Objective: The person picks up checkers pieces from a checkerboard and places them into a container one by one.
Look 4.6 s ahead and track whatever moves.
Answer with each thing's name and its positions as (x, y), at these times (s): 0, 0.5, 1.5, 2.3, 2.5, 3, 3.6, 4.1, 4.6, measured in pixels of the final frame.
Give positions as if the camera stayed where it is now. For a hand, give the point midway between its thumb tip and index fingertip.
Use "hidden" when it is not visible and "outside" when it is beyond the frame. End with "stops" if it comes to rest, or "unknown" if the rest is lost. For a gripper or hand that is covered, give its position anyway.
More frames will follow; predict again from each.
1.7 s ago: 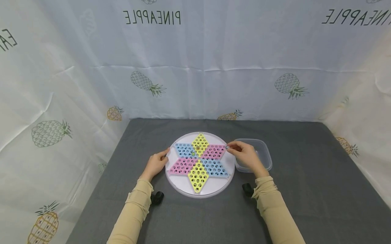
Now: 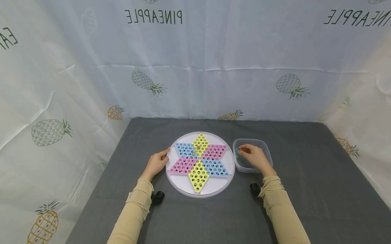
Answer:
right hand: (240, 152) (240, 152) (238, 148) (216, 141) (209, 141) (199, 143) (197, 147) stops

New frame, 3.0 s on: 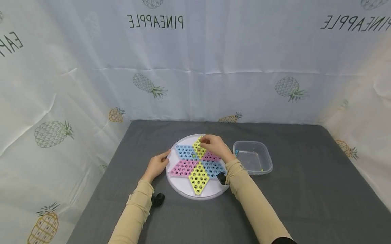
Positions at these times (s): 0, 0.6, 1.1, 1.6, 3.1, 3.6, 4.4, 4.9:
yellowish glass marble: (199, 150) (199, 150) (198, 149) (199, 149) (216, 146) (228, 146) (240, 153) (239, 156)
right hand: (199, 144) (197, 149) (198, 151) (198, 150) (216, 147) (229, 147) (241, 154) (240, 156)

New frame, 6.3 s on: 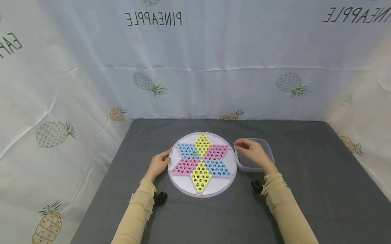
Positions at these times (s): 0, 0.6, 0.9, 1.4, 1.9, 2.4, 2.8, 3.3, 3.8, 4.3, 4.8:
green glass marble: (195, 155) (195, 155) (195, 155) (195, 155) (195, 154) (195, 153) (195, 153) (199, 151) (204, 149) (213, 147) (225, 143)
right hand: (235, 147) (212, 145) (200, 146) (193, 152) (193, 155) (193, 155) (194, 154) (197, 152) (203, 150) (212, 149) (226, 144)

